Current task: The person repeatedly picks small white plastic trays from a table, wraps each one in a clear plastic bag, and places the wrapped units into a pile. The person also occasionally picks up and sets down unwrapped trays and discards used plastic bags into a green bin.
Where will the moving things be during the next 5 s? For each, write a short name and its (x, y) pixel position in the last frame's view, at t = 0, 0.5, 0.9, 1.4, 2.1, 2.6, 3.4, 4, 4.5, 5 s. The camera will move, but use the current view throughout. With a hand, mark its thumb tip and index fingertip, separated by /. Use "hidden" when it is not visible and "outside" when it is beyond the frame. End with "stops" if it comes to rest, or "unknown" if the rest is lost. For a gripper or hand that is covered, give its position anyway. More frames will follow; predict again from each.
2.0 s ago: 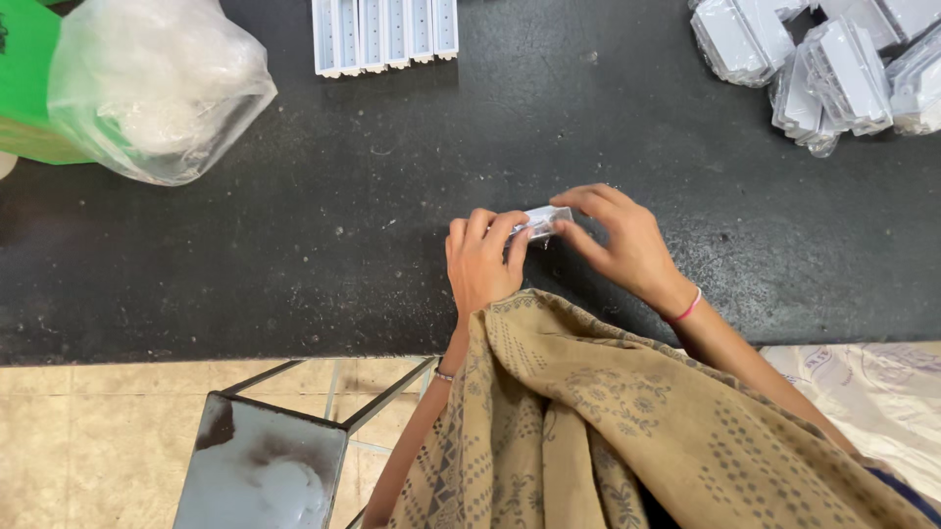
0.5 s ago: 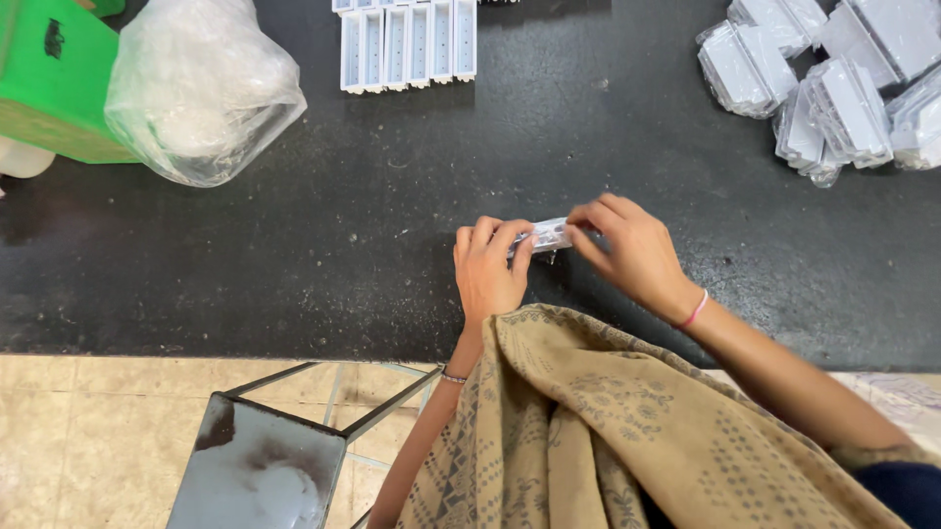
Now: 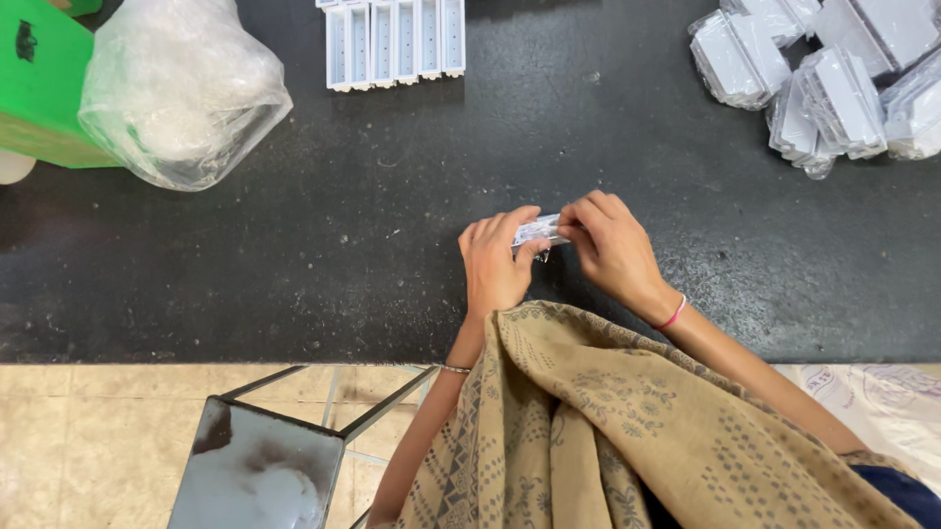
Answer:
right hand: (568, 229)/(568, 224) (581, 211)/(576, 208) (565, 225)/(560, 211) (558, 236)/(560, 221) (555, 225)/(562, 213) (557, 225)/(559, 213) (561, 217)/(562, 212) (558, 231)/(556, 215) (556, 219)/(560, 211) (564, 230)/(558, 215)

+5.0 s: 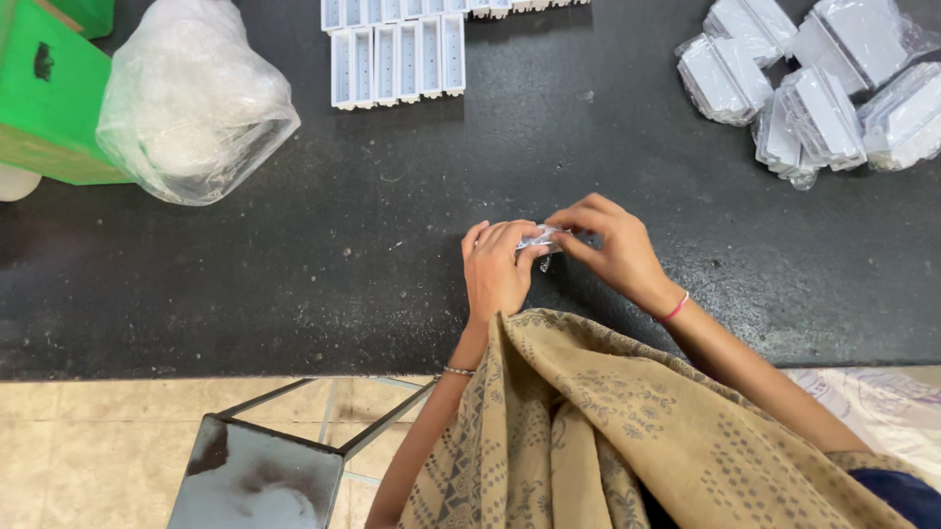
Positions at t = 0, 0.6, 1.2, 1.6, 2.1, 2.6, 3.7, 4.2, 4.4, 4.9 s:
white plastic tray: (538, 235) (542, 233) (532, 242) (522, 230) (523, 229) (515, 219) (497, 245) (545, 239) (581, 227) (587, 222)
white plastic tray: (538, 244) (542, 243) (533, 256) (514, 240) (520, 242) (506, 228) (466, 257) (472, 254) (411, 253) (443, 266)
small clear plastic wrapper: (544, 241) (551, 233) (541, 245) (536, 236) (543, 233) (539, 229) (460, 248) (502, 251) (442, 249) (427, 285)
left hand: (543, 245)/(535, 235) (542, 245)/(535, 233) (527, 232)/(528, 237) (490, 233)/(484, 232) (523, 246)/(513, 242) (519, 258)/(522, 253) (458, 271)/(447, 246) (452, 236)/(454, 229) (381, 243)/(401, 230) (424, 251)/(443, 233)
right hand: (562, 240)/(556, 226) (572, 220)/(568, 219) (550, 247)/(552, 234) (570, 236)/(565, 242) (565, 220)/(565, 206) (541, 259)/(524, 247) (502, 260)/(501, 245) (567, 243)/(555, 240) (604, 227)/(582, 229) (601, 231)/(563, 225)

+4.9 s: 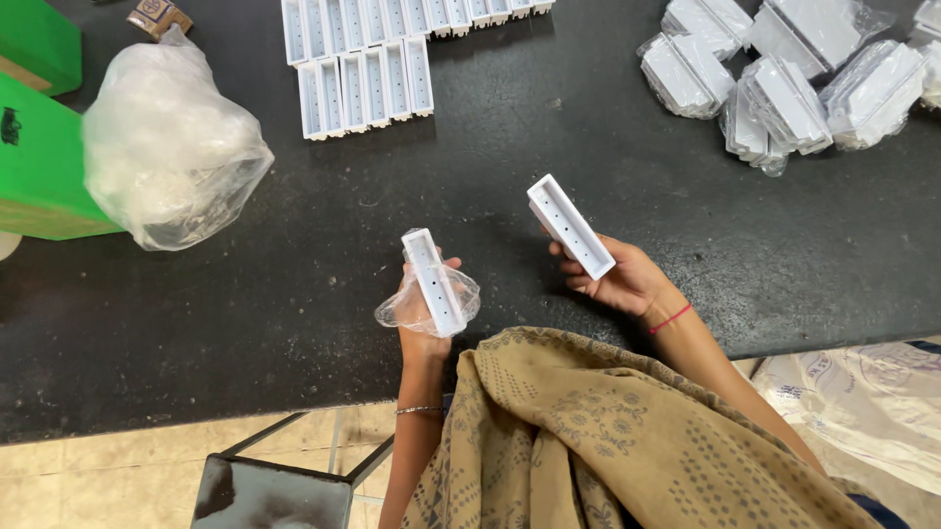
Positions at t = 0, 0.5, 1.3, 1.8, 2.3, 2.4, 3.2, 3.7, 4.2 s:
white plastic tray: (570, 226) (587, 220) (539, 236) (550, 251) (549, 240) (551, 226) (541, 178) stops
white plastic tray: (434, 282) (432, 290) (442, 295) (446, 293) (445, 295) (444, 294) (472, 263) (476, 269) (479, 253)
small clear plastic wrapper: (419, 303) (414, 308) (429, 314) (424, 310) (421, 309) (431, 311) (491, 259) (508, 264) (511, 245)
left hand: (413, 270)/(430, 250) (413, 273)/(430, 258) (430, 280)/(435, 263) (424, 280)/(438, 262) (430, 282)/(437, 262) (419, 280)/(436, 263) (442, 258)/(458, 249) (447, 254)/(460, 239) (445, 244)/(464, 232)
right hand: (585, 233)/(548, 230) (593, 237)/(552, 235) (559, 267)/(561, 237) (574, 258)/(569, 232) (562, 264)/(564, 238) (563, 255)/(563, 232) (530, 267)/(522, 255) (533, 240)/(532, 234) (541, 266)/(530, 252)

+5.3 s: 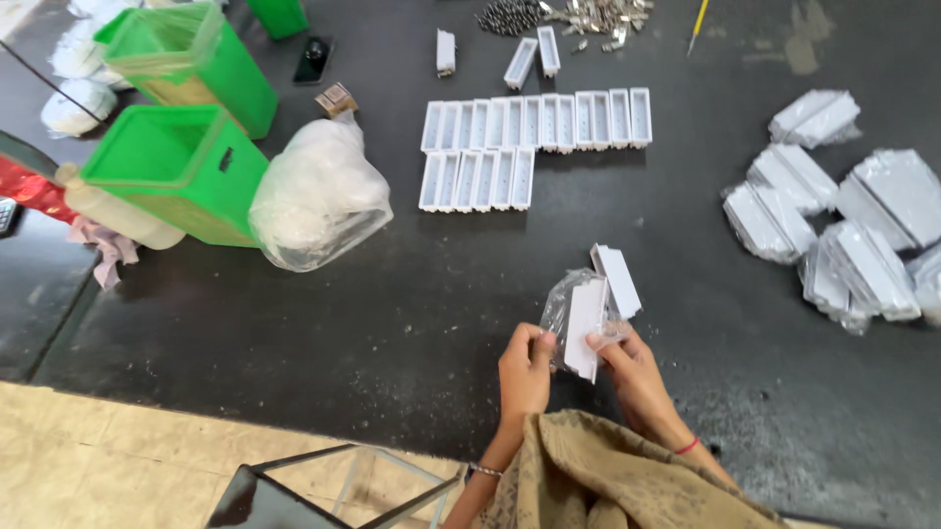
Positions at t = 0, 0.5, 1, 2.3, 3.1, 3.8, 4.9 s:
white plastic tray: (616, 281) (616, 281) (616, 281) (616, 281) (616, 281) (616, 281) (592, 277)
white plastic tray: (585, 326) (566, 340) (541, 353) (640, 299) (543, 238) (530, 176) (523, 170)
small clear plastic wrapper: (563, 312) (542, 322) (519, 316) (472, 350) (452, 342) (438, 369) (427, 367)
left hand: (552, 331)/(550, 344) (513, 314)/(519, 326) (487, 310)/(511, 307) (490, 327)/(479, 336) (456, 339)/(449, 337) (443, 366)/(438, 360) (438, 360)/(432, 358)
right hand: (594, 340)/(587, 325) (574, 365)/(571, 346) (541, 394)/(557, 346) (662, 354)/(619, 335) (591, 277)/(600, 272) (575, 216)/(585, 212) (642, 310)/(662, 297)

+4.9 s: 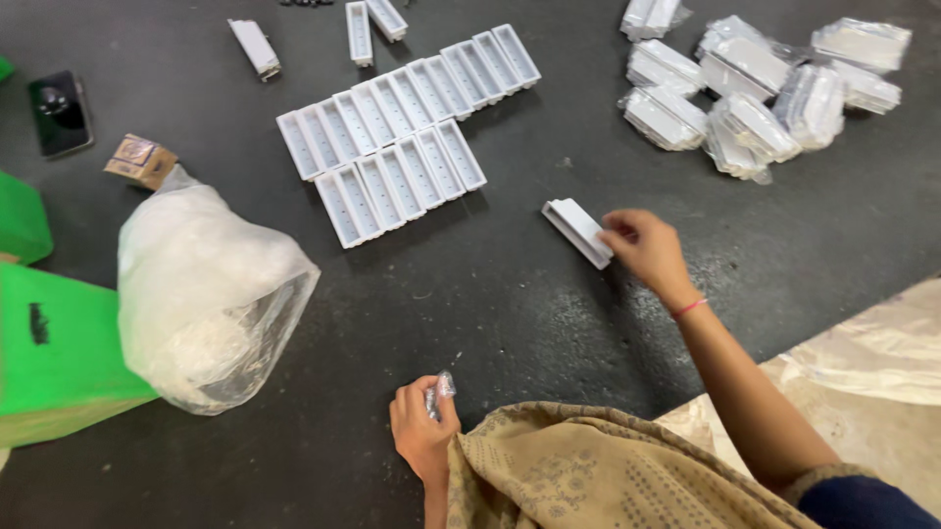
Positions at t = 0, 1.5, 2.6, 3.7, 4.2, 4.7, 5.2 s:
white plastic tray: (578, 232) (551, 176) (487, 146) stops
wrapped pack of white trays: (665, 118) (665, 118) (665, 118) (665, 118) (665, 118) (665, 118) (623, 138)
large clear bag of wrappers: (212, 297) (212, 297) (228, 259) (207, 276) (166, 281) (176, 296) (261, 279)
left hand: (445, 382)/(437, 382) (460, 400)/(446, 383) (274, 292)/(253, 269) (211, 285)/(210, 293) (181, 293)/(149, 287) (182, 328)/(126, 341) (374, 366)/(327, 343)
right hand: (598, 235)/(606, 216) (564, 194)/(575, 189) (576, 271)/(571, 258) (559, 341)/(552, 331) (545, 340)/(537, 331) (613, 179)/(623, 155) (603, 171)/(618, 124)

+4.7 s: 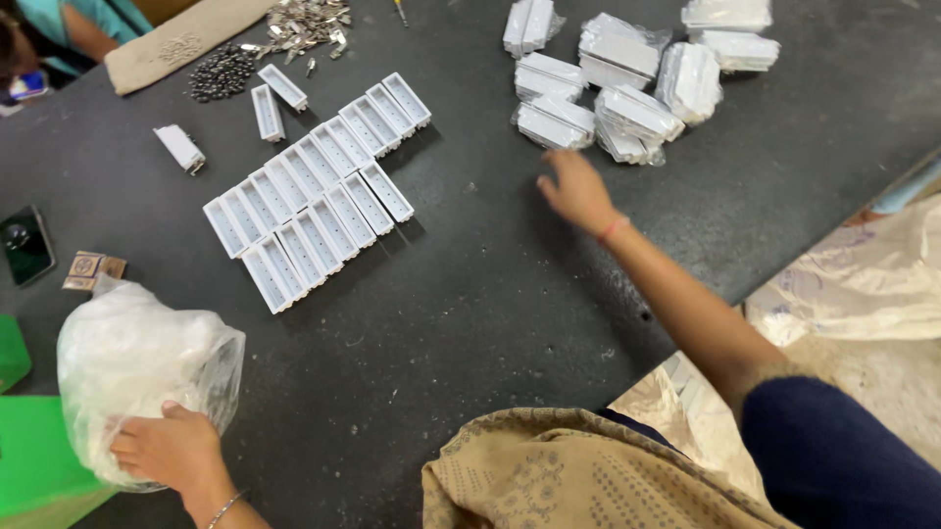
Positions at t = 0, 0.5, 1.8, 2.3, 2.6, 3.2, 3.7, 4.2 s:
wrapped pack of white trays: (554, 122) (537, 142) (510, 307) (504, 314) (508, 325) (503, 324) (502, 326) (522, 316)
large clear bag of wrappers: (148, 378) (169, 360) stops
left hand: (170, 402)/(121, 424) (334, 406)/(285, 395) (505, 321)/(495, 302) (492, 320)/(488, 300) (491, 319)/(491, 304) (528, 311)/(517, 306) (521, 311)/(519, 312) (500, 315)/(500, 313)
right hand: (538, 183)/(543, 158) (535, 174)/(538, 127) (539, 308)/(532, 293) (533, 309)/(530, 296) (528, 307)/(523, 299) (536, 297)/(533, 297) (538, 293)/(530, 295) (529, 312)/(514, 295)

